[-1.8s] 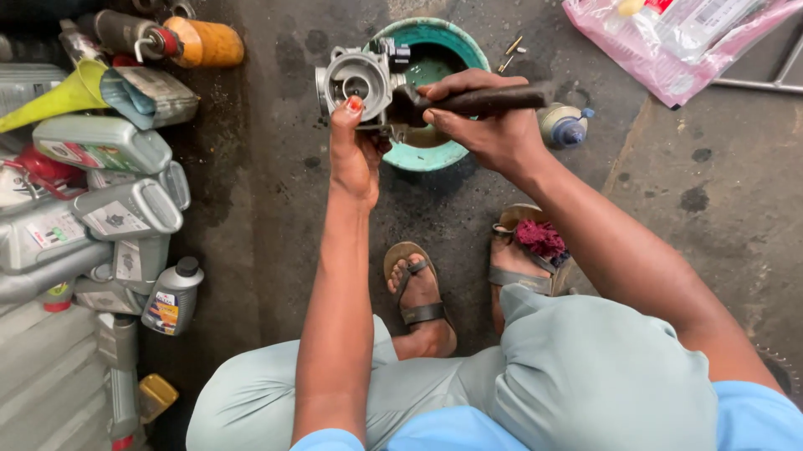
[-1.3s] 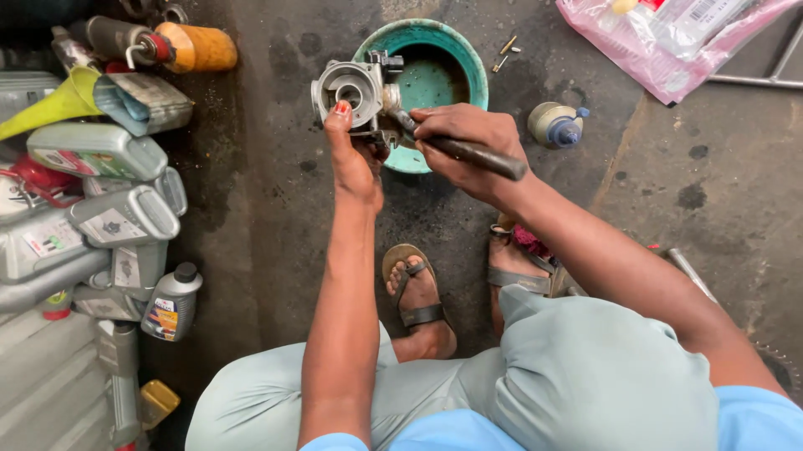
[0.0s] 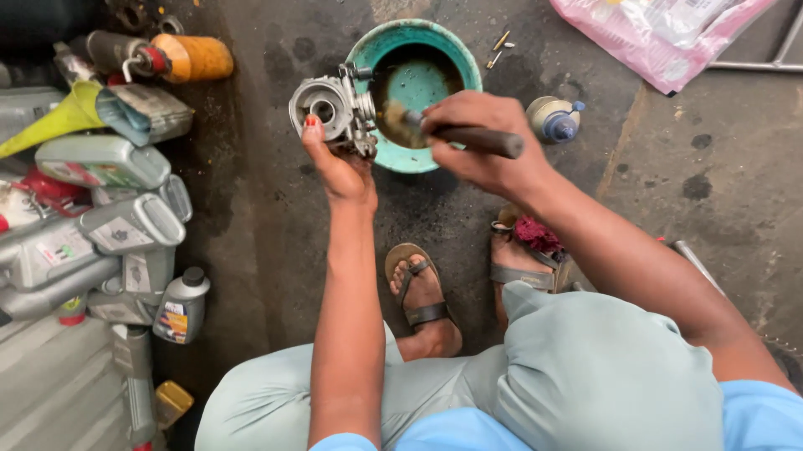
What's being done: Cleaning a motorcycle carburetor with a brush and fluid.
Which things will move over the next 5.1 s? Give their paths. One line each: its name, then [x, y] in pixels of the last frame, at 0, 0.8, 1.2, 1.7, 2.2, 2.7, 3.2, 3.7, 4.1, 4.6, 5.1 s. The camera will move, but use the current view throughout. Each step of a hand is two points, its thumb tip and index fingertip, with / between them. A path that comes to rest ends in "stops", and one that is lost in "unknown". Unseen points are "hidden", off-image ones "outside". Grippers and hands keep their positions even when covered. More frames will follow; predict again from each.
silver metal carburetor: [334, 110] [328, 121] [347, 107] [343, 117] [337, 123] [338, 133] [325, 106] [321, 125] [312, 125] [333, 115] [345, 110]
dark-handled cleaning brush: [452, 133] [432, 188] [424, 142] [443, 159] [440, 136] [473, 152] [463, 161] [450, 167] [437, 143] [466, 119] [444, 128]
left hand: [311, 129]/[334, 110] [285, 131]/[339, 105] [306, 121]/[354, 106] [296, 125]/[358, 111] [286, 119]/[349, 112] [291, 126]/[349, 114] [266, 125]/[309, 102] [273, 127]/[311, 110] [271, 126]/[308, 104] [290, 117]/[338, 104] [318, 116]/[372, 109]
right hand: [428, 153]/[420, 134] [435, 183]/[412, 169] [435, 138]/[417, 127] [438, 158]/[428, 146] [428, 151]/[419, 139] [442, 162]/[439, 143] [441, 165]/[439, 155] [431, 163]/[430, 152] [424, 149]/[420, 129] [427, 124]/[427, 104] [399, 118]/[409, 102]

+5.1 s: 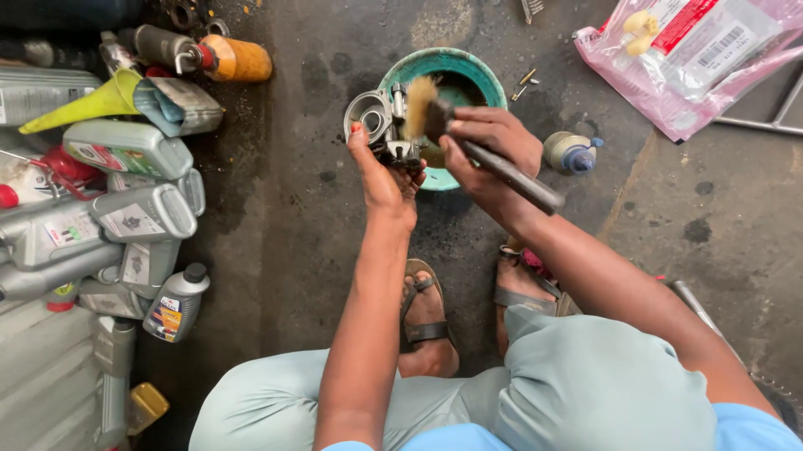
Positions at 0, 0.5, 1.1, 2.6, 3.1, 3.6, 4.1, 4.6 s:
silver metal carburetor: [381, 124] [395, 129] [383, 127] [375, 138] [379, 118] [390, 130] [402, 136] [366, 122]
dark-handled cleaning brush: [479, 152] [469, 152] [444, 165] [477, 139] [536, 137] [473, 152] [482, 147] [464, 169]
left hand: [356, 126]/[404, 127] [366, 128]/[413, 132] [333, 130]/[402, 138] [332, 134]/[392, 131] [351, 132]/[380, 114] [380, 136]/[387, 125] [393, 141]/[392, 127] [342, 134]/[360, 121]
right hand: [437, 138]/[450, 124] [439, 138]/[445, 122] [442, 170]/[435, 150] [466, 150]/[457, 135] [475, 156]/[483, 137] [437, 165]/[442, 149] [446, 164]/[449, 152] [451, 184]/[446, 165]

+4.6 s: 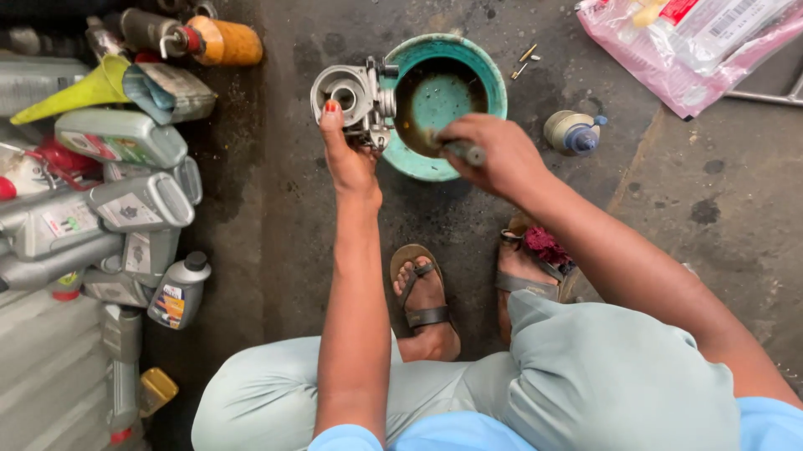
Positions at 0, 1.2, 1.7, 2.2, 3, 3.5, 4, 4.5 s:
silver metal carburetor: [354, 103] [346, 116] [353, 124] [361, 138] [393, 154] [362, 149] [377, 145] [407, 159]
dark-handled cleaning brush: [457, 148] [458, 174] [509, 137] [497, 132] [469, 136] [470, 155] [451, 156] [496, 54]
left hand: [329, 116]/[348, 103] [311, 127]/[377, 105] [312, 128]/[384, 130] [311, 129]/[388, 129] [372, 190]/[374, 149] [339, 164]/[349, 116] [358, 179]/[366, 105] [399, 183]/[400, 123]
right hand: [444, 163]/[438, 144] [448, 168]/[440, 154] [460, 150]/[462, 131] [463, 128]/[457, 112] [464, 149]/[460, 128] [460, 166]/[455, 148] [455, 169]/[449, 151] [455, 79]/[465, 69]

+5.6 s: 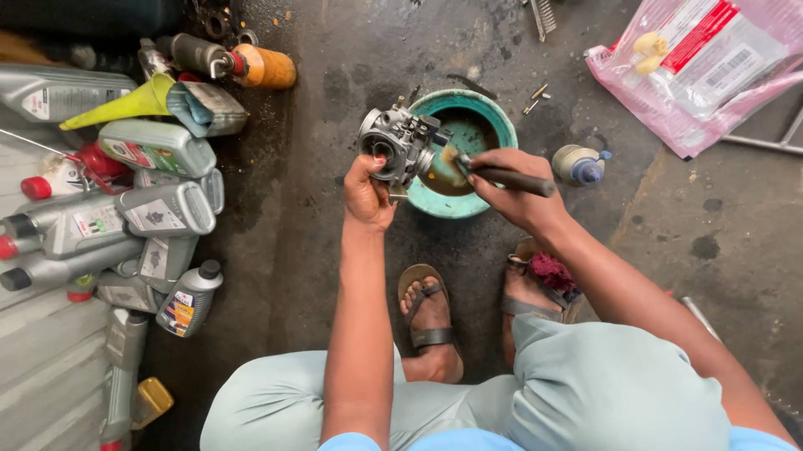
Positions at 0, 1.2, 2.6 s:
silver metal carburetor: [398, 144] [409, 123] [428, 89]
dark-handled cleaning brush: [497, 175] [480, 191] [448, 101]
left hand: [375, 161]/[387, 144] [391, 137]/[421, 126] [400, 107]/[426, 80]
right hand: [469, 181]/[471, 164] [481, 193]/[471, 182] [416, 117]/[422, 97]

